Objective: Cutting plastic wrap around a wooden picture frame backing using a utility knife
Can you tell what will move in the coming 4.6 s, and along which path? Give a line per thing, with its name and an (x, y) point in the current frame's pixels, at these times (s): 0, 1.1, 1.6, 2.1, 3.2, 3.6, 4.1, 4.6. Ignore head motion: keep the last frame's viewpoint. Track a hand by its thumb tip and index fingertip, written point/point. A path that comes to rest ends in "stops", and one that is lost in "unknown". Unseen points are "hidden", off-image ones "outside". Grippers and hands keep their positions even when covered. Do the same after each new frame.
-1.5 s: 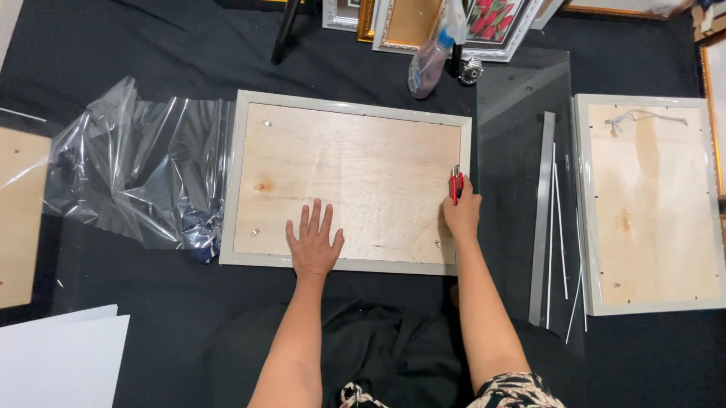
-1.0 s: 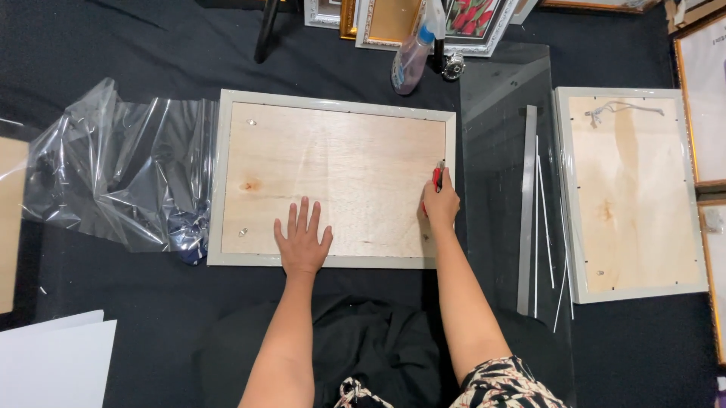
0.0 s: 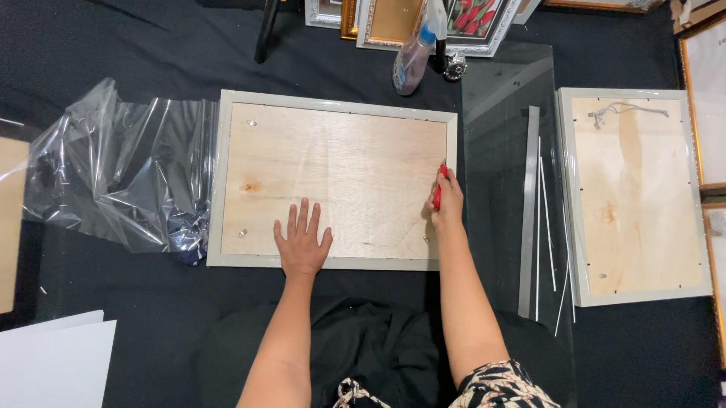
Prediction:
red utility knife: (439, 186) (454, 184) (455, 182) (444, 205) (435, 253) (431, 244) (436, 247) (442, 249)
left hand: (328, 227)/(319, 203) (328, 226)/(319, 202) (327, 225)/(317, 202) (328, 226)/(318, 202) (332, 263)/(316, 206) (330, 259)/(317, 207) (335, 265)/(316, 207) (337, 267)/(317, 206)
right hand: (442, 172)/(452, 168) (457, 169)/(448, 176) (457, 165)/(448, 172) (445, 188)/(447, 182) (426, 252)/(449, 233) (431, 236)/(447, 229) (440, 236)/(452, 230) (446, 235)/(449, 231)

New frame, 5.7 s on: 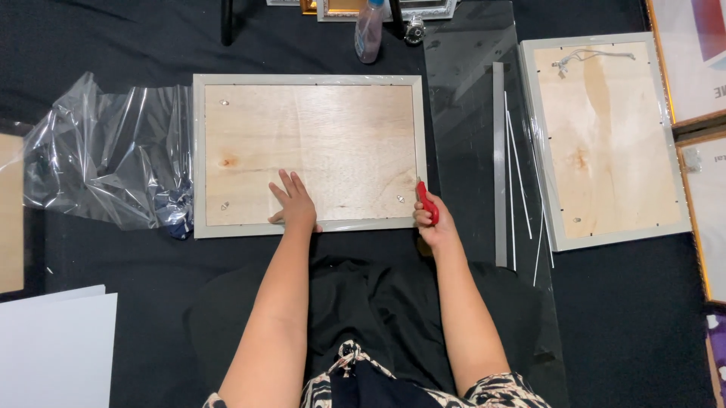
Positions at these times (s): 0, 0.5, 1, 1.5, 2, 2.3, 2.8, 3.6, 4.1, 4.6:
red utility knife: (428, 203) (414, 205) (436, 203) (436, 208) (439, 203) (439, 212) (436, 210) (438, 209) (431, 219) (440, 205)
left hand: (316, 230)/(293, 176) (306, 220)/(292, 174) (314, 231)/(293, 175) (315, 230)/(296, 175) (346, 209)/(353, 185) (386, 212)/(398, 195) (395, 209)/(410, 193) (402, 218)/(409, 191) (396, 216)/(418, 183) (395, 207)/(408, 177)
right hand: (427, 188)/(419, 191) (413, 193)/(420, 190) (439, 190)/(434, 197) (438, 201)/(439, 192) (435, 202)/(441, 210) (435, 206)/(435, 221) (432, 216)/(437, 213) (436, 211)/(438, 207) (435, 207)/(427, 212) (443, 206)/(440, 208)

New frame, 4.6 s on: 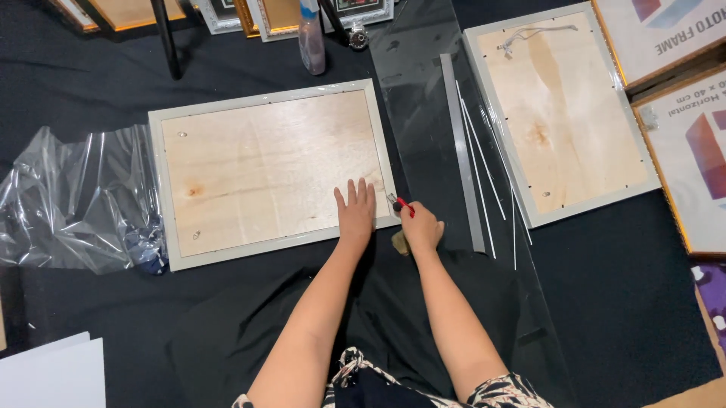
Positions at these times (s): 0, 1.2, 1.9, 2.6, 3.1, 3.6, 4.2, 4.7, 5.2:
red utility knife: (405, 209) (407, 226) (405, 231) (412, 213) stops
left hand: (363, 218)/(371, 186) (370, 207)/(381, 198) (372, 213)/(388, 192) (374, 216)/(387, 190) (346, 242)/(329, 204) (355, 241)/(336, 222) (316, 233)/(312, 237) (303, 233)/(307, 234) (288, 237)/(282, 230)
right hand: (407, 209)/(407, 211) (405, 210)/(403, 220) (404, 213)/(402, 223) (383, 217)/(385, 218) (372, 208)/(382, 213) (380, 198)/(383, 211) (381, 194)/(380, 206) (379, 192)/(378, 201) (384, 198)/(378, 187)

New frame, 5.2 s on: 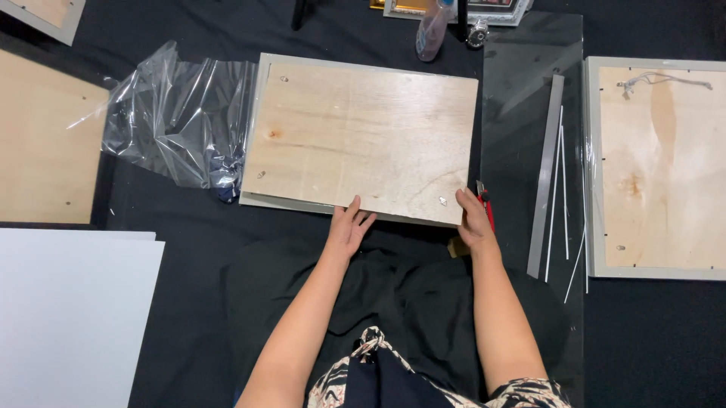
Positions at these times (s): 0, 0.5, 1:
plywood backing board: (362, 144) (334, 138) (313, 118)
left hand: (358, 197)/(352, 190) (318, 207)/(318, 198) (310, 202)/(321, 205)
right hand: (459, 189)/(455, 178) (465, 197)/(485, 182) (398, 72)/(399, 69)

